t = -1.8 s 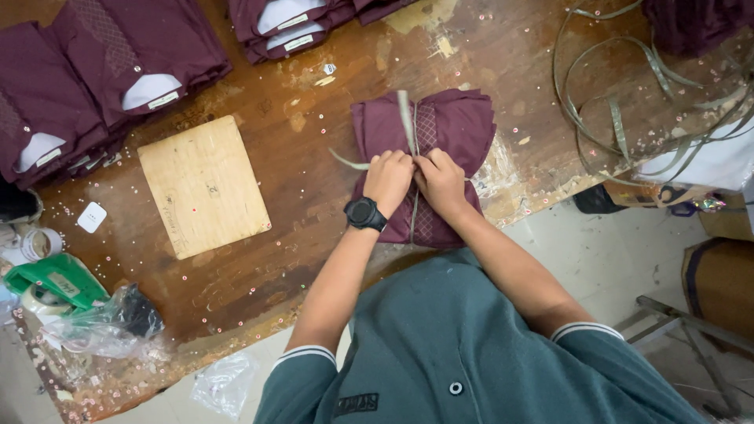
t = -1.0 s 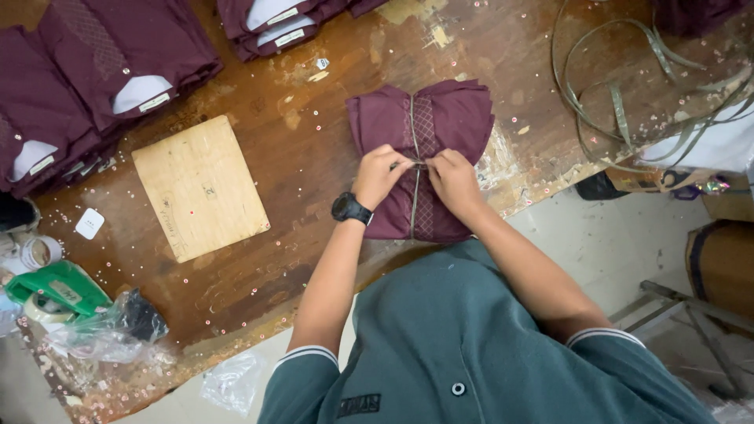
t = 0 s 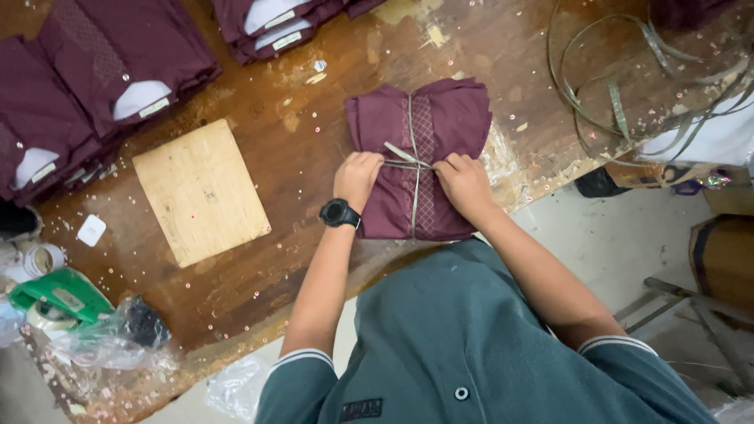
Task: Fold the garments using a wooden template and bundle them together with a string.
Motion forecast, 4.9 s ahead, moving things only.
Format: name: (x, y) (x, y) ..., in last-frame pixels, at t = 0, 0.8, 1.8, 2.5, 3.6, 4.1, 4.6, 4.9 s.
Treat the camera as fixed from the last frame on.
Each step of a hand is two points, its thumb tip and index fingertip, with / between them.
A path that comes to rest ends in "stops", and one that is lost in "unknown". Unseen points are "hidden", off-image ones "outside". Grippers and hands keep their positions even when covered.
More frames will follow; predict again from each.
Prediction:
left hand: (381, 162)/(383, 160) (381, 174)/(389, 167) (422, 203)/(424, 196) (424, 195)/(425, 190) (418, 200)/(415, 201) (413, 198)/(415, 193) (413, 193)/(412, 194) (435, 204)/(437, 196)
right hand: (437, 171)/(436, 169) (436, 171)/(437, 170) (437, 173)/(436, 169) (442, 174)/(438, 162) (432, 198)/(433, 192) (423, 198)/(417, 191) (430, 207)/(421, 194) (446, 198)/(432, 185)

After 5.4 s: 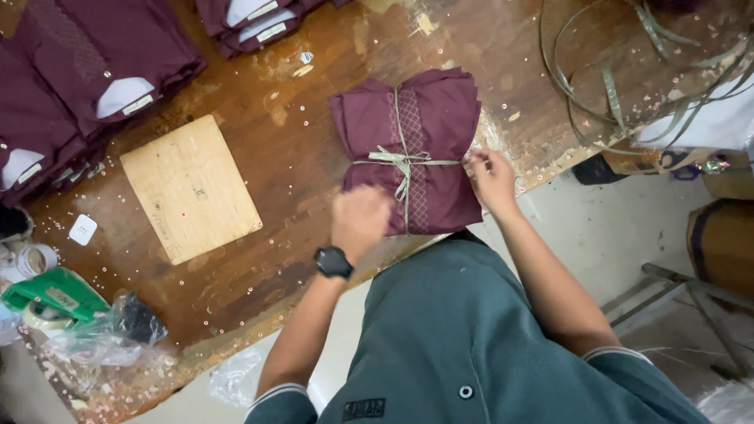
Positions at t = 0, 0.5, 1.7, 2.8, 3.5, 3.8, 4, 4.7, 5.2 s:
bundle of folded maroon shirts: (408, 152) (409, 148) (418, 176) (423, 162) (414, 171) (418, 174) (425, 181) outside outside
olive green string: (405, 161) (405, 156) (418, 179) (423, 158) (420, 170) (420, 171) (428, 178) outside outside
left hand: (387, 207)/(387, 202) (340, 121)/(335, 123) (364, 194)/(342, 180) (374, 101)/(381, 96) (369, 193)/(353, 178) (379, 179)/(369, 186) (398, 188)/(392, 191) outside outside
right hand: (472, 162)/(469, 156) (471, 103)/(453, 112) (471, 189)/(475, 173) (442, 100)/(437, 87) (450, 181)/(457, 150) (460, 183)/(471, 170) (469, 199)/(479, 188) outside outside

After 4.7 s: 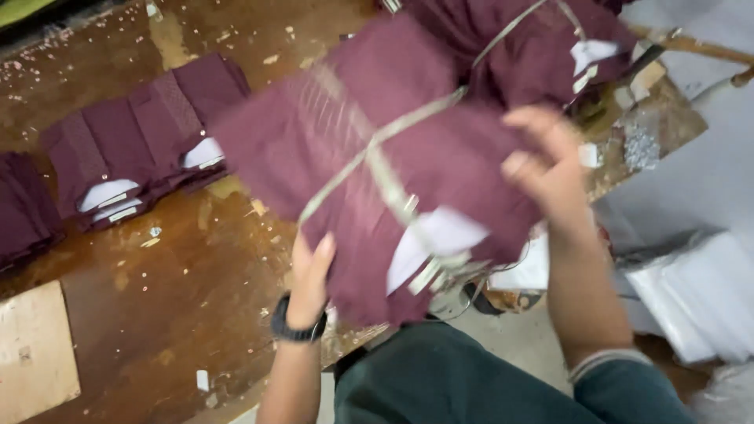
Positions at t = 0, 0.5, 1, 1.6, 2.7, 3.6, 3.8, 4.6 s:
bundle of folded maroon shirts: (383, 165) outside outside outside outside hidden hidden hidden
olive green string: (375, 144) outside outside outside hidden hidden hidden hidden
left hand: (333, 228)/(319, 197) (517, 8)/(498, 16) outside outside (322, 296)/(314, 295) outside outside outside
right hand: (503, 157)/(509, 114) outside outside outside (581, 15)/(575, 6) outside outside outside

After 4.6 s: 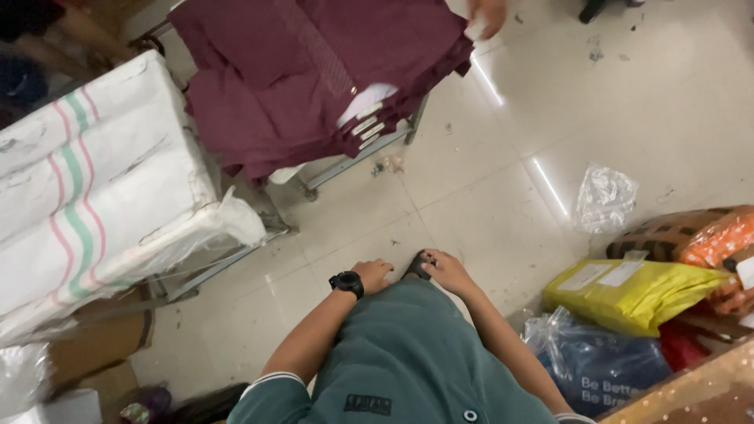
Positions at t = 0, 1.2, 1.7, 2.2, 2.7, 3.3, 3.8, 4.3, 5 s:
maroon short-sleeved shirt: (320, 71) (320, 71) outside (494, 118) (545, 402) outside outside outside outside
left hand: (390, 282)/(391, 271) (302, 148)/(300, 122) (283, 33)/(289, 35) (526, 19)/(537, 23) (707, 344)/(707, 360) outside outside outside outside
right hand: (421, 265)/(424, 253) (439, 129)/(441, 116) (430, 72)/(433, 62) (532, 261)/(543, 250) outside outside outside outside outside

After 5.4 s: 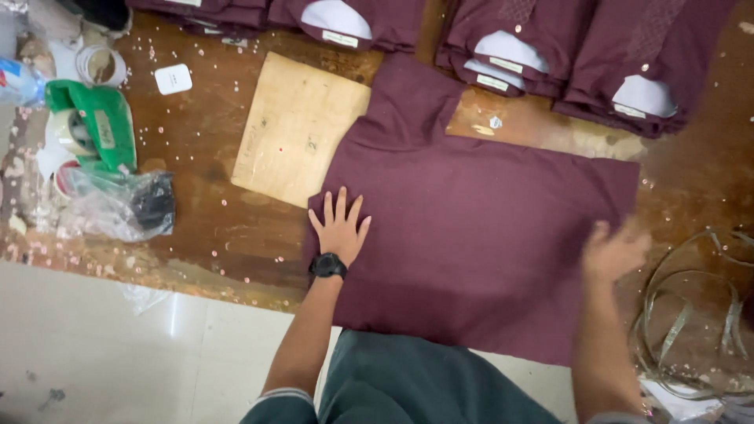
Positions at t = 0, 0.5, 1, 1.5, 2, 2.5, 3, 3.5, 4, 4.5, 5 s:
maroon short-sleeved shirt: (471, 241) (471, 241) (471, 241) (471, 241) (471, 241) (471, 241) (471, 241) (476, 270) (478, 233) (480, 225) (478, 251)
wooden template board: (300, 130) (309, 136) (163, 153) (438, 236) (374, 227) (360, 226) (353, 216) (360, 254) (346, 234) stops
left hand: (366, 220)/(357, 199) (281, 156)/(236, 154) (176, 218)/(135, 224) (423, 335)/(412, 312) (306, 295)/(291, 281) (298, 282)/(285, 269) (336, 310)/(320, 295) (331, 320)/(307, 290) (386, 277)/(390, 260) (375, 111)/(349, 99) (358, 235)/(350, 235)
right hand: (595, 229)/(623, 226) (428, 260)/(437, 237) (428, 260)/(439, 235) (470, 301)/(464, 295) (421, 266)/(434, 251) (549, 376)/(568, 371) (544, 365)/(522, 347) (621, 378)/(615, 368) (510, 300)/(522, 284) (600, 206)/(619, 190) (610, 260)/(611, 248)

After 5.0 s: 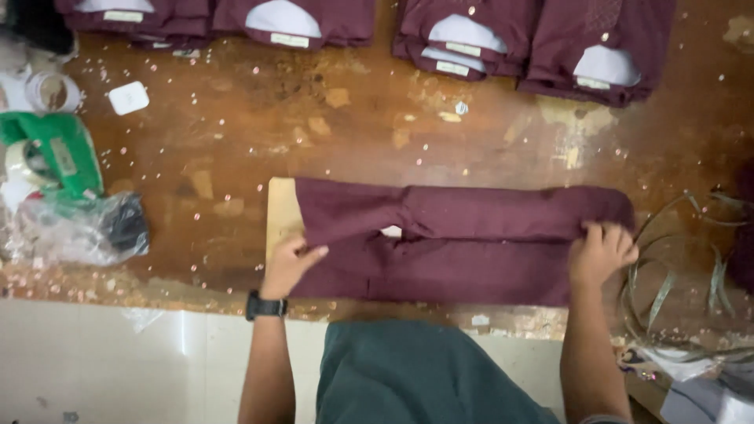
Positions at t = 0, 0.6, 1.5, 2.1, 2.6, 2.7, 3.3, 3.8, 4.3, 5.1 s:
maroon short-sleeved shirt: (454, 241) (448, 266) (443, 247) (420, 255) (397, 252) (382, 255) (309, 264) (267, 281) (313, 266) (317, 249)
wooden template board: (324, 236) (324, 236) (324, 236) (324, 236) (324, 236) (324, 236) (307, 242) (331, 269) (359, 246) (501, 194)
left hand: (325, 244)/(318, 244) (403, 265)/(400, 241) (576, 322)/(583, 307) (479, 305)/(472, 300) (496, 320)/(477, 292) (463, 303)/(453, 285) (291, 304)/(294, 302) (282, 350)/(277, 346) (334, 330)/(330, 319) (326, 300)/(319, 301)
right hand: (584, 235)/(584, 223) (503, 258)/(509, 238) (597, 220)/(607, 200) (504, 233)/(499, 213) (505, 267)/(494, 263) (464, 265)/(456, 252) (288, 212)/(290, 192) (334, 223)/(328, 224) (398, 263)/(396, 261) (540, 228)/(557, 218)

